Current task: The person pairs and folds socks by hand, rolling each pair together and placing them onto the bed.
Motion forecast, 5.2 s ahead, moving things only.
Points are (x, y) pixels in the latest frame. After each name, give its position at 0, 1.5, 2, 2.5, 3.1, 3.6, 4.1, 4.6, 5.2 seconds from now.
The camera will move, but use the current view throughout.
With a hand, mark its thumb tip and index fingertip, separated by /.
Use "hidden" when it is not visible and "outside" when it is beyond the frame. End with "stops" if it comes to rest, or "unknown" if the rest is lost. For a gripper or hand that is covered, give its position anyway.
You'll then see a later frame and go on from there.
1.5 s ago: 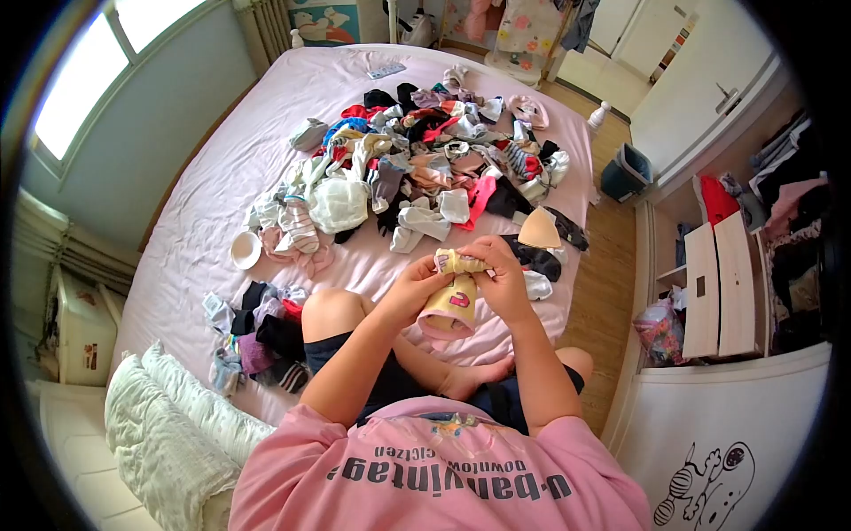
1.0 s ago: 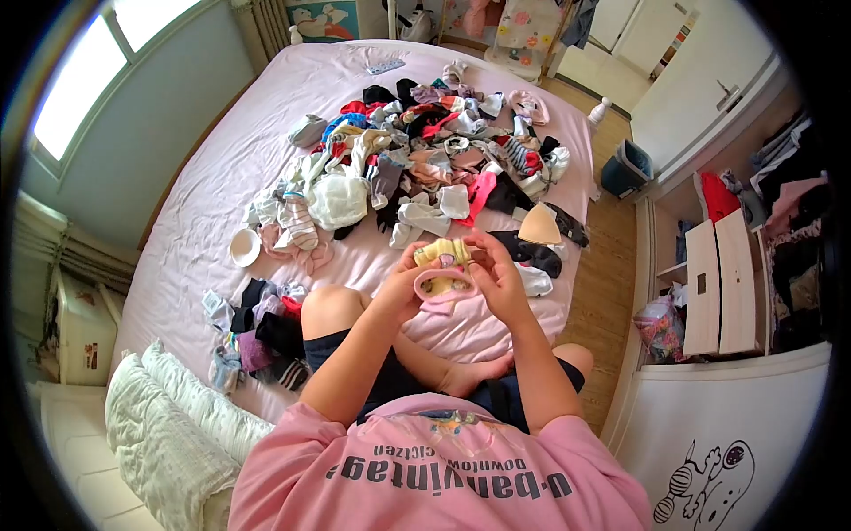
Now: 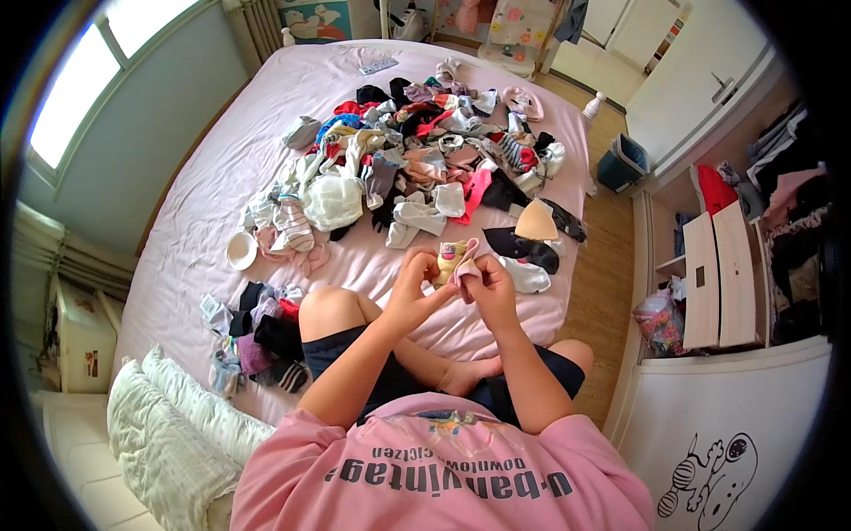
yellow socks with pink cuffs: (456, 264) (459, 295) (455, 315) (454, 289) (461, 305) (433, 308) (405, 302) (223, 279) (231, 282)
left hand: (454, 290)/(438, 269) (430, 282)/(440, 274) (433, 306)/(450, 299) (439, 289)/(443, 279) (447, 297)/(445, 276) (422, 280)/(427, 292) (394, 306)/(398, 294) (219, 287)/(220, 278) (223, 285)/(222, 290)
right hand: (464, 271)/(471, 277) (483, 269)/(483, 274) (471, 271)/(470, 278) (483, 278)/(465, 272) (449, 312)/(457, 292) (421, 312)/(435, 290) (410, 308)/(421, 286) (417, 293)/(417, 287) (416, 296)/(417, 291)

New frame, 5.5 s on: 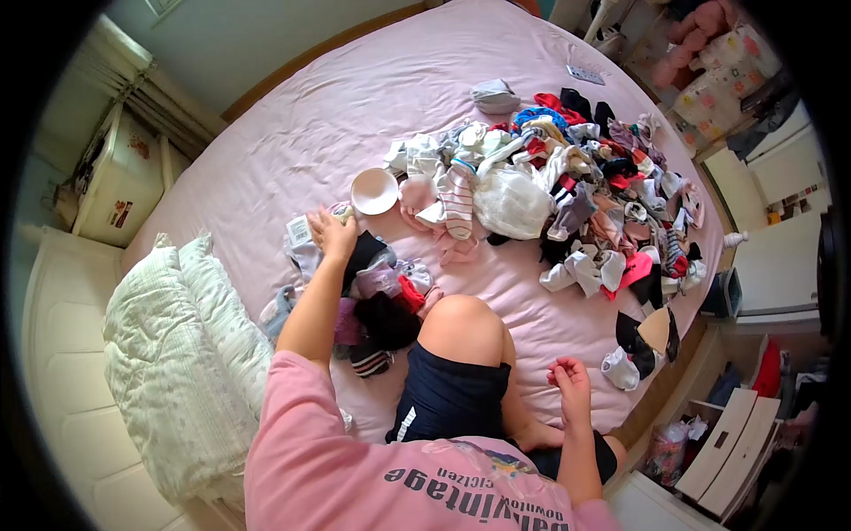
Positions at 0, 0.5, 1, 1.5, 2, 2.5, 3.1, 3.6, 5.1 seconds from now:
black socks: (648, 288) (648, 288) (648, 288) (648, 288) (648, 288) (648, 288) (648, 288) (645, 287) (626, 299)
left hand: (351, 215)/(317, 205) (523, 316)/(524, 301) (520, 325)/(522, 302) (554, 343)/(555, 314) (563, 344)/(566, 323) (566, 344)/(567, 333) (579, 348)/(584, 337) (615, 311)/(623, 295) (617, 298)/(615, 285)
right hand: (558, 369)/(559, 361) (543, 389)/(547, 381) (539, 385)/(546, 366) (529, 393)/(540, 363) (528, 396)/(539, 362) (531, 389)/(539, 362) (542, 375)/(545, 358) (652, 297)/(648, 302) (625, 302)/(629, 299)

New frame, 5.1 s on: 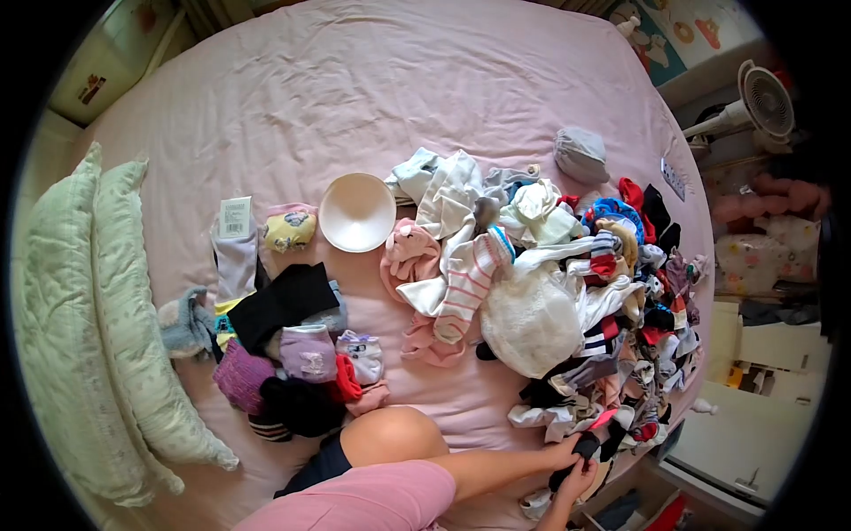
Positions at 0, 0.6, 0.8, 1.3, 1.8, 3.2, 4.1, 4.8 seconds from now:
pale green pair of socks: (541, 212) (541, 212) (541, 212) (541, 212) (541, 212) (569, 228) (507, 299) (515, 327)
black socks: (582, 453) (586, 464) (586, 469) (595, 458) (579, 464) hidden hidden hidden
white sock: (449, 194) (449, 194) (449, 194) (449, 194) (449, 194) (449, 194) (449, 194) (526, 195)
left hand: (575, 454)/(581, 436) (579, 451)/(587, 453) (573, 476)/(579, 483) (601, 457)/(597, 454) (583, 449)/(586, 434) (621, 449)/(629, 426) (503, 305)/(529, 295) (546, 344)/(542, 297)
right hand: (580, 459)/(586, 456) (611, 454)/(607, 450) (608, 453)/(600, 452) (613, 458)/(605, 444) (587, 471)/(600, 439) (609, 217)/(596, 206) (592, 281)/(582, 277) (585, 201)/(588, 195)

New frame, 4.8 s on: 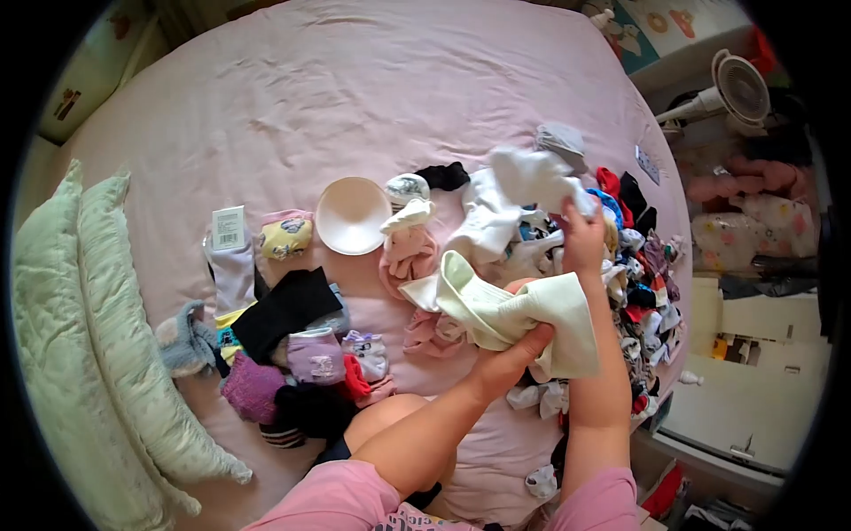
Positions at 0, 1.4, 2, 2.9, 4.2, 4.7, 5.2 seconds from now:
pale green pair of socks: (512, 315) (556, 424) (519, 474) (490, 465) (509, 516) outside outside
white sock: (516, 192) (547, 286) hidden hidden hidden hidden hidden
left hand: (549, 328)/(540, 287) (582, 443)/(590, 442) (497, 441)/(498, 436) (512, 458)/(525, 465) outside outside outside
right hand: (570, 196)/(572, 190) (593, 483)/(594, 473) outside outside outside outside outside

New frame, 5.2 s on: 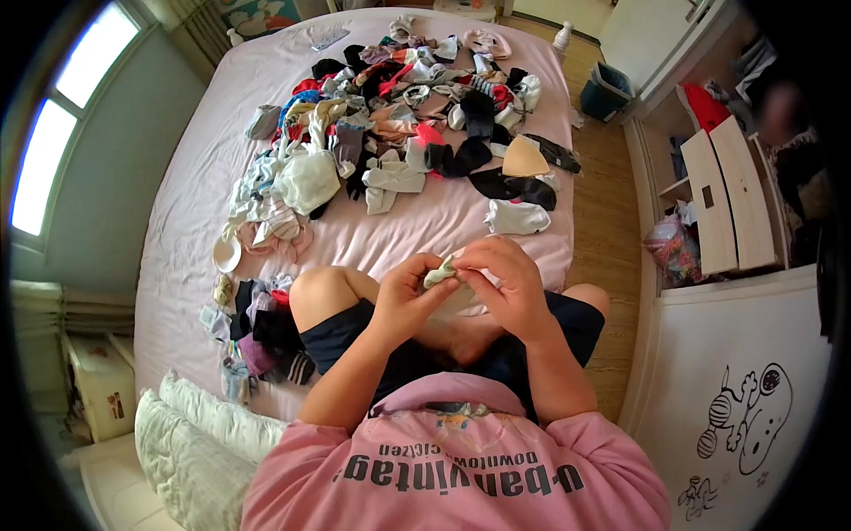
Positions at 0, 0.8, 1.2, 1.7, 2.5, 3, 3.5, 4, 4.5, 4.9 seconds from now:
pale green pair of socks: (445, 279) (440, 280) (437, 286) (459, 304) (443, 289) (445, 285) (437, 288) (440, 286) (460, 271) (472, 279)
left hand: (454, 282)/(450, 271) (449, 277)/(440, 275) (444, 284)/(440, 275) (454, 284)/(457, 274) (442, 271)/(441, 258) (444, 271)/(445, 260) (434, 271)/(434, 261) (428, 266)/(432, 260) (460, 267)/(461, 256) (435, 262)/(436, 260)
right hand: (466, 273)/(465, 260) (460, 276)/(459, 271) (460, 280)/(461, 272) (467, 283)/(469, 277) (517, 250)/(515, 245) (516, 257)/(512, 259) (497, 280)/(490, 277) (536, 171)/(522, 177) (474, 273)/(475, 257) (511, 252)/(510, 246)

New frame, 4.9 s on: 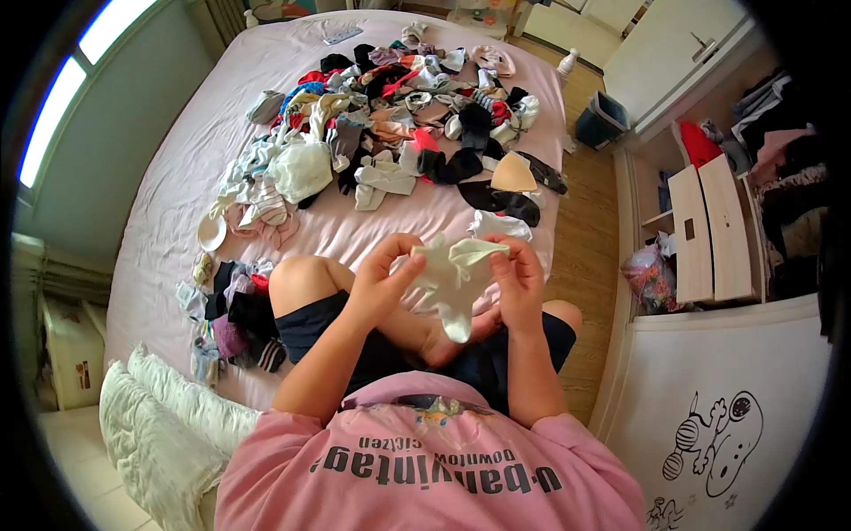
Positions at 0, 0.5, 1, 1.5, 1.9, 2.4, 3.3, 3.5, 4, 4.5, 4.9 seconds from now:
pale green pair of socks: (455, 276) (424, 230) (419, 219) (408, 242) (413, 244) (419, 244) (464, 245) (440, 247) (425, 252) (440, 251) (442, 252)
left hand: (421, 256)/(421, 255) (370, 188)/(381, 194) (418, 215)/(408, 171) (410, 211)/(409, 173) (412, 217)/(414, 173) (412, 221)/(418, 174) (409, 271)/(425, 267) (396, 263)/(410, 248) (376, 250)/(366, 238) (406, 233)/(404, 240) (408, 240)/(407, 226)
right hand: (494, 254)/(494, 248) (466, 222)/(472, 186) (433, 194)/(427, 162) (430, 210)/(431, 186) (437, 210)/(438, 191) (449, 196)/(450, 190) (531, 192)/(521, 188) (521, 223)/(513, 217) (483, 267)/(481, 265) stops

